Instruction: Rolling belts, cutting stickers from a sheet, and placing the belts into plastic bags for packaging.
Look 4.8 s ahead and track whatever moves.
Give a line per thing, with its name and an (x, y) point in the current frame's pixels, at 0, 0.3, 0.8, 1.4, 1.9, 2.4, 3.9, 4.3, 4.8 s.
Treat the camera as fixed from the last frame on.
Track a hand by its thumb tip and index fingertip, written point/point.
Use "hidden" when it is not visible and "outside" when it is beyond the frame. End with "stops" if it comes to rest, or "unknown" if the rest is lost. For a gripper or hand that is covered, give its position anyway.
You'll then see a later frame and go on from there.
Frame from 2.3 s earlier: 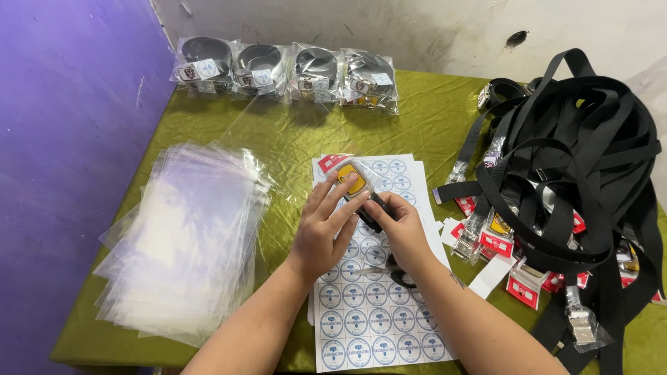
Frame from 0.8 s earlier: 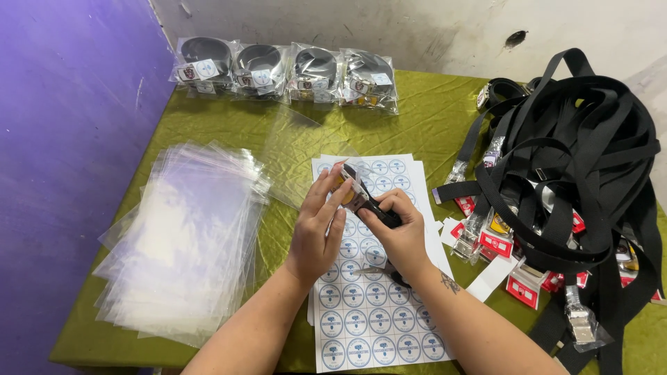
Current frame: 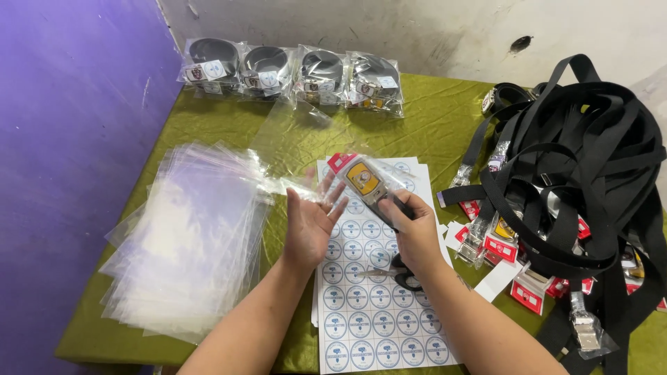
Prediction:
rolled black belt with yellow buckle and red tag: (373, 190) (361, 193) (355, 195) (351, 191) (344, 191) (346, 191) (355, 187) (355, 185) (347, 186)
clear plastic bag: (307, 156) (295, 156) (298, 163) (302, 175) (287, 162) (306, 163) (360, 190) (360, 187) (355, 192)
left hand: (285, 189)/(312, 171) (324, 189)/(314, 170) (330, 190)/(330, 177) (314, 189)/(336, 172) (315, 192)/(337, 178) (333, 192)/(330, 176) (380, 211)/(377, 223) (339, 190)/(342, 178) (335, 192)/(337, 178)
right hand: (377, 199)/(396, 212) (361, 215)/(374, 216) (355, 223)/(363, 219) (362, 221)/(381, 208) (360, 218)/(358, 204) (355, 224)/(353, 216) (364, 221)/(364, 214) (365, 218)/(365, 211) (363, 222)/(357, 204)

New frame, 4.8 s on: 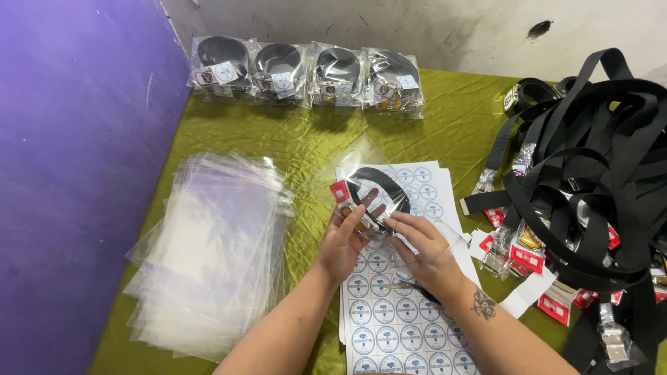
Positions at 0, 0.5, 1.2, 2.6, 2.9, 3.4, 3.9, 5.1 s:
rolled black belt with yellow buckle and red tag: (373, 200) (368, 190) (383, 194) (391, 179) (380, 186) (382, 181) (341, 172) (367, 172)
clear plastic bag: (382, 206) (384, 203) (408, 208) (410, 189) (400, 199) (416, 199) (368, 175) (395, 175)
black-handled scissors: (411, 286) (411, 286) (411, 286) (411, 286) (411, 286) (411, 286) (411, 286) (416, 251)
left hand: (362, 206)/(362, 189) (363, 209)/(361, 189) (354, 206)/(364, 189) (342, 187)/(376, 170) (362, 202)/(366, 184) (370, 203)/(366, 179) (333, 189)/(330, 176) (368, 233)/(363, 221)
right hand: (391, 237)/(386, 219) (378, 229)/(374, 216) (395, 229)/(400, 220) (405, 215)/(411, 206) (394, 232)/(392, 205) (413, 216)/(421, 204) (469, 168)/(439, 161) (440, 249)/(427, 239)

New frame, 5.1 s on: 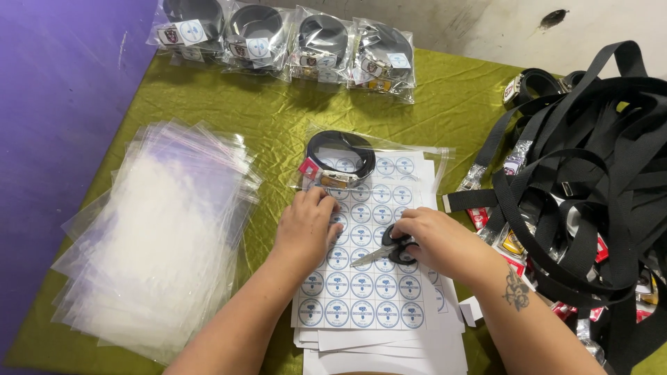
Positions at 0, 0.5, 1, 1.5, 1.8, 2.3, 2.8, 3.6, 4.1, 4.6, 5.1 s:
rolled black belt with yellow buckle and red tag: (340, 158) (340, 158) (339, 161) (341, 161) (340, 159) (343, 165) (343, 167) stops
clear plastic bag: (370, 165) (370, 165) (366, 169) (369, 169) (368, 168) (368, 173) (369, 182) stops
cut-out blue and white sticker: hidden (459, 165) (393, 184) (352, 187) (347, 180) (336, 184) (333, 187) (325, 180) (324, 180) (320, 178) (315, 186)
left hand: (337, 226)/(334, 213) (328, 186)/(323, 165) (331, 192)/(309, 154) (335, 203)/(316, 156) (334, 202)/(317, 156) (337, 201)/(315, 155) (315, 181)/(313, 178) (340, 198)/(313, 161) stops
right hand: (412, 249)/(400, 238) (472, 172)/(470, 176) (402, 184)/(402, 183) (368, 191)/(364, 182) (361, 181)/(357, 176) (353, 185)/(345, 185) (353, 193)/(343, 191) (362, 199)/(341, 179) (357, 201)/(335, 183) (355, 198)/(332, 176) (347, 193)/(325, 177)

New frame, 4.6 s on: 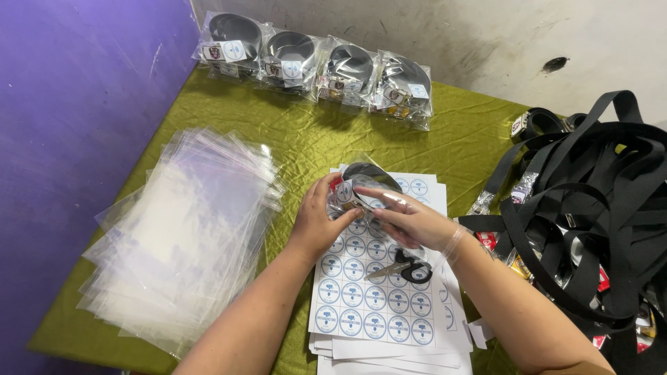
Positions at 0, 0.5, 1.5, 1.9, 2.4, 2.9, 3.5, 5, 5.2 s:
rolled black belt with yellow buckle and red tag: (368, 187) (368, 186) (346, 174) (369, 179) (362, 208) (364, 198) (366, 198) (366, 204) (365, 204)
clear plastic bag: (389, 203) (390, 203) (382, 149) (408, 151) (377, 177) (375, 170) (377, 179) (376, 174) (374, 185)
cut-out blue and white sticker: (345, 192) (339, 199) (328, 213) hidden hidden hidden hidden hidden hidden
left hand: (363, 214)/(340, 175) (360, 215)/(341, 174) (325, 180)/(334, 167) (349, 194)/(336, 173) (334, 181)/(343, 179) (328, 177)/(338, 171) (336, 180)/(331, 167) (334, 177)/(332, 165) (329, 176)/(331, 172)
right hand: (377, 212)/(356, 190) (370, 207)/(349, 191) (510, 104)/(493, 102) (384, 206)/(404, 173) (390, 222)/(400, 171) (417, 186)/(417, 184) (413, 185)/(421, 177) (423, 185)/(423, 172) (426, 185)/(422, 178)

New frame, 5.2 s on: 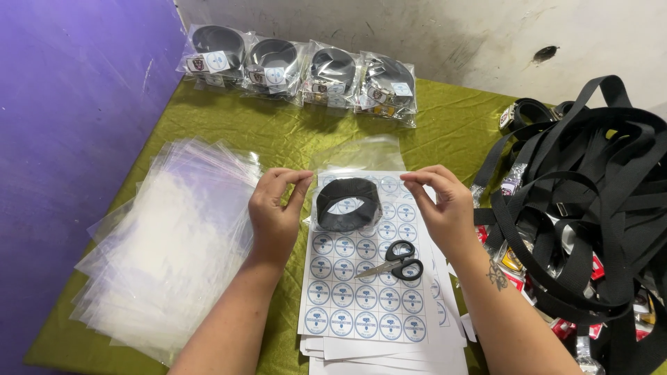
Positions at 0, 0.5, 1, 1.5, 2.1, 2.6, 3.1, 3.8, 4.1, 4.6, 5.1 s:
rolled black belt with yellow buckle and red tag: (347, 205) (354, 210) (340, 180) (350, 201) (361, 186) (356, 187) (401, 132) (442, 101) stops
clear plastic bag: (354, 185) (357, 206) (346, 180) (351, 198) (361, 186) (356, 188) (401, 134) (442, 103) stops
cut-out blue and white sticker: hidden hidden (345, 219) (339, 238) (345, 216) (345, 213) (384, 152) (434, 114) stops
left hand: (309, 179)/(311, 175) (311, 180)/(323, 182) (311, 184)/(322, 168) (325, 188)/(335, 184) (334, 194)/(338, 187) (331, 190)/(334, 190) (329, 196)/(324, 182) (324, 196)/(323, 184) (327, 198)/(326, 186) (329, 199)/(328, 187) (333, 200)/(332, 188)
right hand: (407, 183)/(402, 176) (409, 180)/(404, 179) (406, 184)/(399, 186) (373, 198)/(369, 198) (390, 182)/(378, 187) (384, 192)/(376, 190) (429, 136)/(436, 136) (462, 103)/(464, 109) (462, 102)/(467, 110) (463, 98)/(485, 98) (420, 98)/(428, 87)

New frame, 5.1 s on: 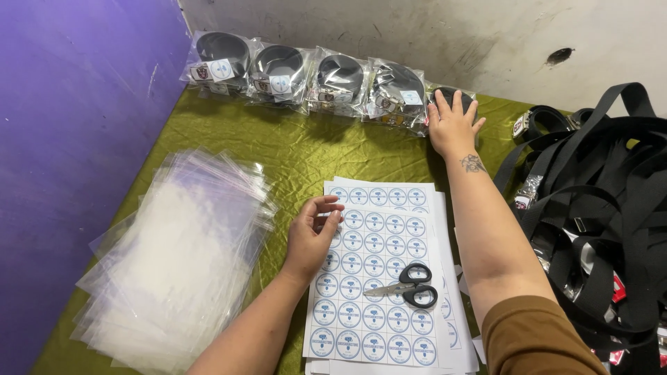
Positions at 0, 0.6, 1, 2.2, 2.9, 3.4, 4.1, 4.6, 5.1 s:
black belt with silver buckle: (502, 184) (502, 184) (494, 197) (490, 174) (487, 147) (506, 149) (432, 284) (429, 245) (472, 219)
left hand: (338, 214)/(338, 200) (334, 212)/(336, 201) (333, 213)/(337, 202) (421, 195)/(422, 170) (314, 163)/(315, 149) (328, 174)/(334, 158) (388, 234)/(399, 195) (375, 214)/(365, 210) (311, 212)/(296, 221)
right hand: (429, 105)/(437, 93) (484, 115)/(500, 122) (485, 195)/(492, 184) (508, 145)/(520, 121) (620, 145)/(648, 124) (638, 133)/outside (420, 240)/(394, 192) (427, 214)/(409, 176) (531, 174)/(518, 144)

